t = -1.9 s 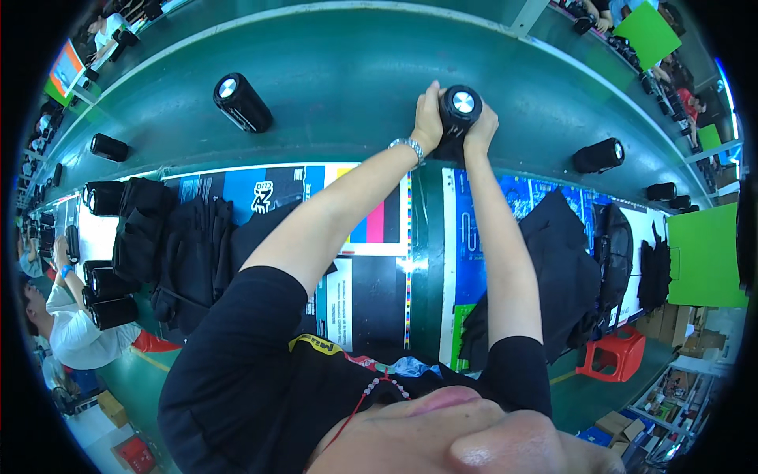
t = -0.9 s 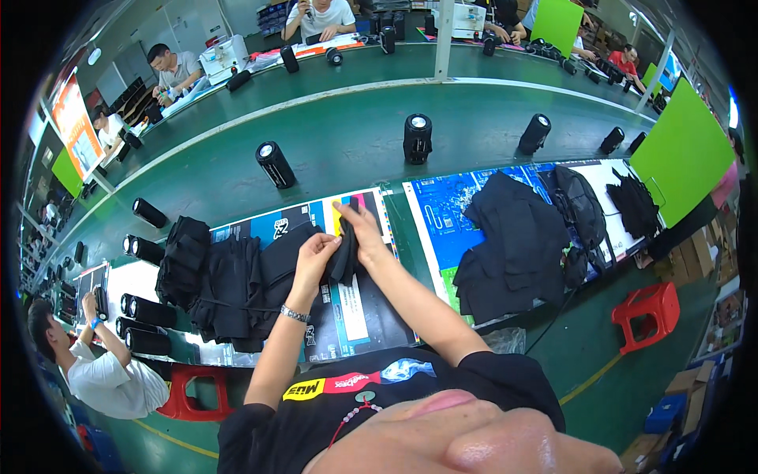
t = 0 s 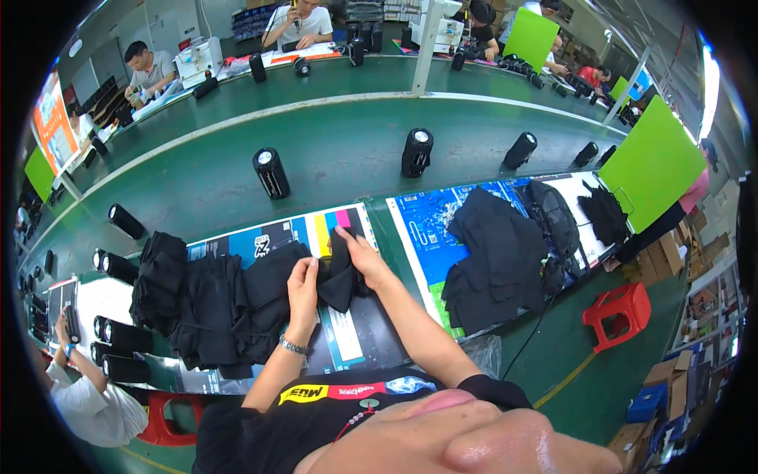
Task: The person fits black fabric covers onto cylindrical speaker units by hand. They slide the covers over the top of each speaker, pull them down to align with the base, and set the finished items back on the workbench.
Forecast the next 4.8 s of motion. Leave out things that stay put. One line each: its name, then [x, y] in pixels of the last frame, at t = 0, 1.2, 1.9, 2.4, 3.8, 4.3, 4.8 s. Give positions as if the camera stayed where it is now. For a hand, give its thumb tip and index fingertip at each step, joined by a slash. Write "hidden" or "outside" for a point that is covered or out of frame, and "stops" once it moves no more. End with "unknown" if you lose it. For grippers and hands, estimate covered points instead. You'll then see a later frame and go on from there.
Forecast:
black cylindrical speaker: [271, 173] [271, 173] [271, 173] [271, 173] [352, 163] [365, 160] [345, 143]
black fabric cover: [339, 273] [347, 227] [343, 242] [337, 176] [360, 151] [366, 169] [349, 147]
black fabric cover: hidden [348, 279] [356, 283] [366, 213] [390, 183] [389, 195] [380, 199]
left hand: [318, 260]/[321, 259] [321, 221]/[325, 216] [314, 228]/[318, 225] [311, 167]/[316, 170] [353, 128]/[361, 137] [352, 154]/[347, 151] [350, 131]/[334, 120]
right hand: [341, 229]/[333, 238] [352, 217]/[332, 218] [343, 237]/[336, 228] [351, 164]/[345, 163] [375, 150]/[373, 154] [379, 169]/[380, 173] [375, 146]/[375, 161]

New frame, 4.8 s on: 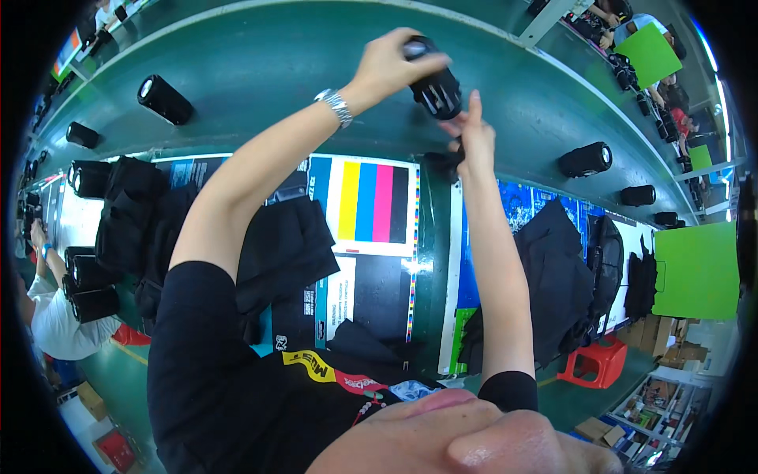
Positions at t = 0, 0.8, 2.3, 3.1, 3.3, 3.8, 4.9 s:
black cylindrical speaker: [434, 81] [404, 107] [451, 114] [462, 126] [465, 124] hidden [541, 167]
black fabric cover: [434, 83] [401, 110] [467, 99] [461, 135] [461, 133] hidden [536, 171]
black fabric cover: [367, 346] [367, 346] [367, 346] [367, 346] [367, 346] [399, 347] [358, 263]
black fabric cover: [444, 162] [426, 156] [478, 157] [452, 160] [473, 154] [494, 248] [399, 288]
left hand: [444, 62]/[423, 36] [430, 67]/[417, 74] [474, 67]/[471, 56] [438, 83]/[455, 102] [437, 89]/[442, 103] [401, 348]/[409, 325] [355, 244]/[362, 236]
right hand: [467, 94]/[456, 108] [406, 101]/[419, 87] [497, 89]/[483, 103] [471, 96]/[462, 98] [511, 101]/[496, 109] [524, 188]/[509, 193] [414, 232]/[414, 228]

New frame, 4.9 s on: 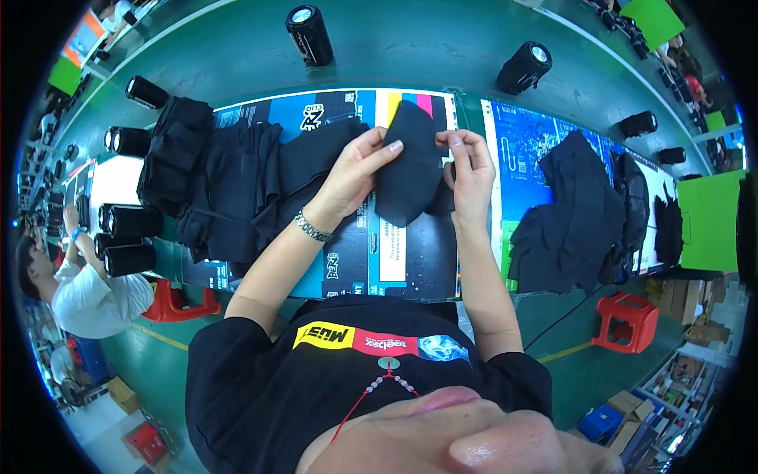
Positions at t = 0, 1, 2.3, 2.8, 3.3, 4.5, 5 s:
black cylindrical speaker: [309, 36] [309, 36] [309, 36] [309, 36] [389, 22] [410, 18] outside
black fabric cover: [407, 164] [393, 171] [369, 16] [391, 26] [413, 38] [391, 34] [412, 31]
black fabric cover: [444, 193] [402, 225] [404, 52] [430, 71] [442, 86] [415, 92] [419, 80]
left hand: [403, 147]/[407, 143] [391, 146]/[391, 138] [347, 2]/[348, 6] [372, 20]/[371, 27] [406, 28]/[413, 33] [358, 22]/[363, 29] outside
right hand: [454, 137]/[452, 136] [397, 177]/[397, 150] [393, 1]/[397, 3] [416, 24]/[417, 32] [438, 38]/[435, 46] [397, 38]/[408, 41] [400, 45]/[430, 19]

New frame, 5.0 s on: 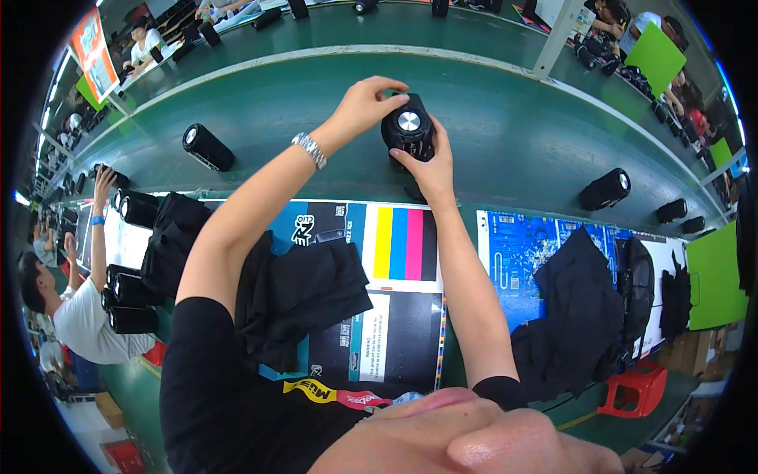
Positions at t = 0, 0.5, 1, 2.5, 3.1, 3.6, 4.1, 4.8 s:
black cylindrical speaker: [406, 133] [443, 143] [435, 162] [435, 162] [476, 152] [545, 172] stops
black fabric cover: [406, 137] [430, 121] [437, 120] [464, 159] [479, 155] [542, 175] stops
black fabric cover: [413, 190] [427, 191] hidden [396, 224] [374, 227] [359, 215] [384, 218] [409, 259]
left hand: [410, 96]/[404, 93] [434, 109]/[420, 104] [439, 85]/[442, 85] [382, 224]/[380, 232] [359, 229]/[358, 241] [348, 218]/[355, 218] [348, 219]/[353, 241] [383, 312]/[376, 304]
right hand: [395, 151]/[427, 118] [410, 139]/[432, 130] [464, 162]/[481, 140] [423, 172]/[432, 160] [470, 137]/[500, 133] [472, 184]/[494, 180] [418, 214]/[415, 212] [434, 232]/[420, 227]

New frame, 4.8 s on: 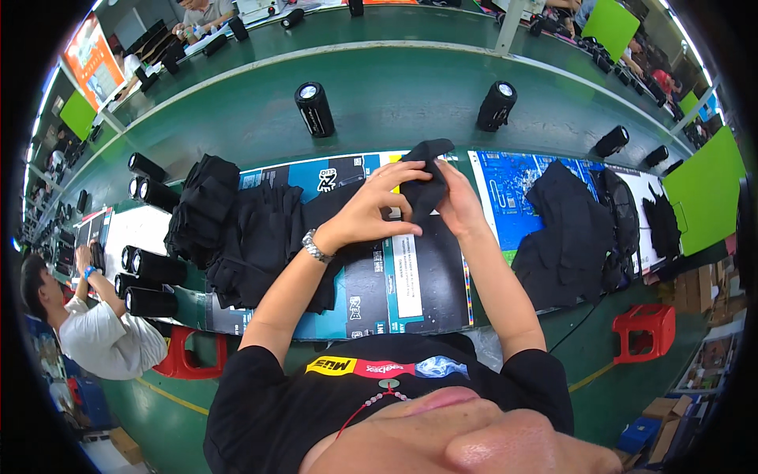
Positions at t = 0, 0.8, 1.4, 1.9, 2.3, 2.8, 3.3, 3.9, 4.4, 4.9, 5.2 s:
black cylindrical speaker: [314, 109] [314, 109] [314, 109] [314, 109] [348, 93] [362, 92] [365, 78] [347, 79] [351, 81] [391, 83] [403, 86]
black fabric cover: [424, 178] [333, 194] [333, 91] [353, 90] [372, 103] [376, 108] [383, 100] [365, 90] [369, 94] [393, 90] [406, 77]
left hand: [411, 223]/[403, 216] [309, 156]/[324, 156] [325, 83]/[327, 82] [351, 82]/[355, 89] [367, 96]/[373, 101] [366, 105]/[366, 101] [357, 71]/[396, 77] [353, 97]/[374, 89] [374, 67]/[380, 69] [394, 73]/[389, 75] [399, 77]/[397, 74]
right hand: [440, 158]/[427, 158] [353, 155]/[355, 169] [362, 77]/[369, 82] [386, 94]/[383, 101] [396, 104]/[398, 112] [399, 111]/[404, 116] [418, 106]/[397, 108] [393, 84]/[402, 94] [379, 100]/[390, 72] [388, 99]/[397, 94] [391, 93]/[399, 93]

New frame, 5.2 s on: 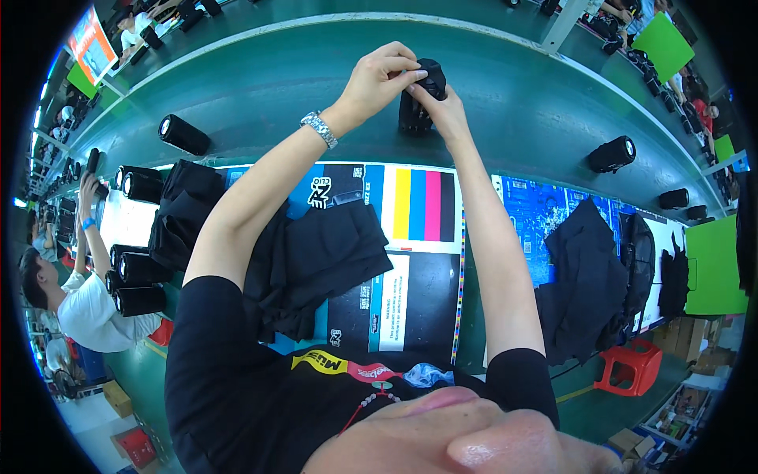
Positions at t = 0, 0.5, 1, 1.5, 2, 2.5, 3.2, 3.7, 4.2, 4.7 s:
black cylindrical speaker: [419, 104] [425, 104] [450, 105] [464, 167] stops
black fabric cover: [426, 85] [428, 90] [449, 114] [461, 172] stops
black fabric cover: hidden hidden hidden [335, 240] [335, 240] [352, 225] [341, 197] [283, 172] [313, 176] [292, 236]
black fabric cover: hidden hidden hidden hidden hidden hidden hidden [423, 236] [338, 246] [355, 281]
left hand: [419, 73]/[417, 67] [399, 45]/[431, 56] [420, 73]/[446, 91] [361, 98]/[368, 92] [323, 175]/[328, 163] [333, 195]/[333, 172] [331, 186]/[328, 177] [274, 162]/[294, 155] [283, 175]/[317, 156] [279, 170]/[308, 172]
right hand: [408, 89]/[418, 87] [481, 56]/[441, 64] [468, 86]/[455, 86] [417, 178]/[421, 168] [354, 235]/[355, 203] [390, 209]/[388, 193] [386, 206]/[387, 190] [418, 146]/[422, 173] [320, 174]/[324, 163] [301, 224]/[302, 217]

